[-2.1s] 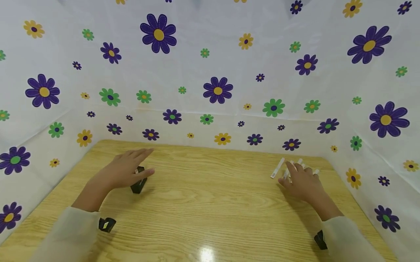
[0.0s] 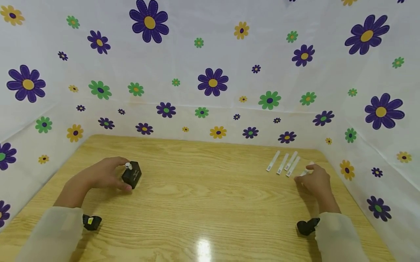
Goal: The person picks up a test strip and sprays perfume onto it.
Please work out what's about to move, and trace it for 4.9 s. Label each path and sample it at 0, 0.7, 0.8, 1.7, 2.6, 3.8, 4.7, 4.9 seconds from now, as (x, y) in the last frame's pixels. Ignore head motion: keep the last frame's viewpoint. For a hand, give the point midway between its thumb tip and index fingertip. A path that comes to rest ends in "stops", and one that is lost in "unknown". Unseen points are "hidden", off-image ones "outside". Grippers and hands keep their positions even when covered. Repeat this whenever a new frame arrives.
black perfume bottle: (132, 175) (132, 174) (132, 175) (132, 174) (137, 158) (170, 151) (189, 153) (192, 153)
white paper test strip: (306, 171) (300, 167) (300, 167) (295, 165) (289, 158) (250, 155) (223, 156) (221, 157)
left hand: (135, 174) (136, 173) (136, 172) (140, 172) (145, 155) (174, 143) (197, 148) (202, 149)
right hand: (300, 172) (303, 173) (302, 173) (300, 174) (291, 167) (253, 159) (232, 163) (230, 164)

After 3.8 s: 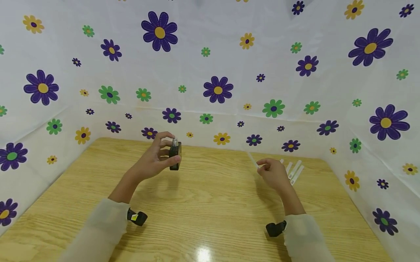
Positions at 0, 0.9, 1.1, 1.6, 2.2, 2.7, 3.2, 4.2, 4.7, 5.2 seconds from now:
black perfume bottle: (175, 155) (193, 157) (196, 158) stops
white paper test strip: (253, 161) (227, 162) (225, 162) (224, 159) (221, 158) (219, 160) stops
left hand: (179, 148) (201, 153) (206, 154) (209, 155) (209, 158) (208, 156) stops
right hand: (257, 166) (236, 169) (233, 169) (232, 167) (229, 167) (226, 168) stops

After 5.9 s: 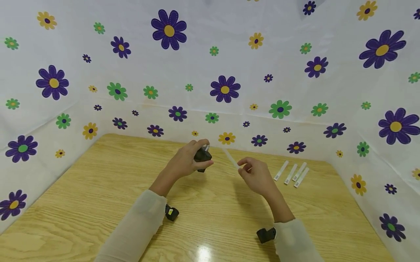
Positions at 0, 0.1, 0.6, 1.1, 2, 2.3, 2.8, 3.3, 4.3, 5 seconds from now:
white paper test strip: (232, 160) (233, 159) (246, 161) (252, 164) (246, 165) stops
right hand: (238, 167) (241, 167) (252, 166) (256, 168) (266, 170) (279, 172) (297, 178) (297, 180) (298, 180) (300, 176)

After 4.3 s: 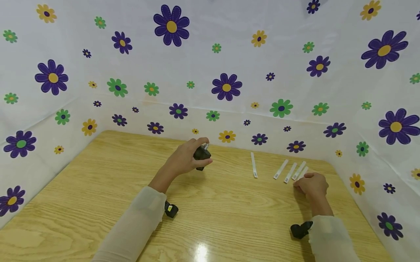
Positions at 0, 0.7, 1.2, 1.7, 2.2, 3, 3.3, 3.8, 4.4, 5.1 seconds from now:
white paper test strip: (301, 175) (302, 170) (276, 162) (257, 157) (239, 157) (224, 157) stops
right hand: (298, 179) (299, 175) (276, 165) (258, 161) (243, 164) (231, 167) stops

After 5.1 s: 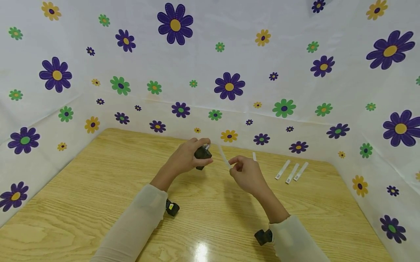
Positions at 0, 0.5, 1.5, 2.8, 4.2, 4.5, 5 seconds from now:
white paper test strip: (224, 156) (224, 157) (246, 159) stops
right hand: (230, 166) (232, 166) (247, 164) (261, 163) (277, 173) stops

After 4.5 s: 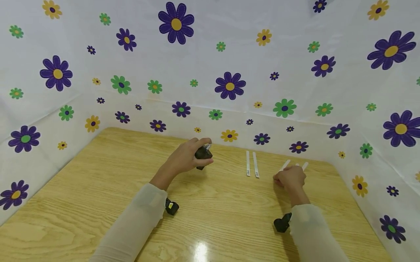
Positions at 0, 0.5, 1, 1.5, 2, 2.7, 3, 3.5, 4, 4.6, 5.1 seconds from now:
white paper test strip: (283, 168) (280, 166) (277, 163) (267, 160) (256, 158) (238, 158) (230, 158) (226, 160) stops
right hand: (278, 172) (279, 172) (276, 168) (269, 165) (258, 163) (244, 166) (238, 169) (232, 171) stops

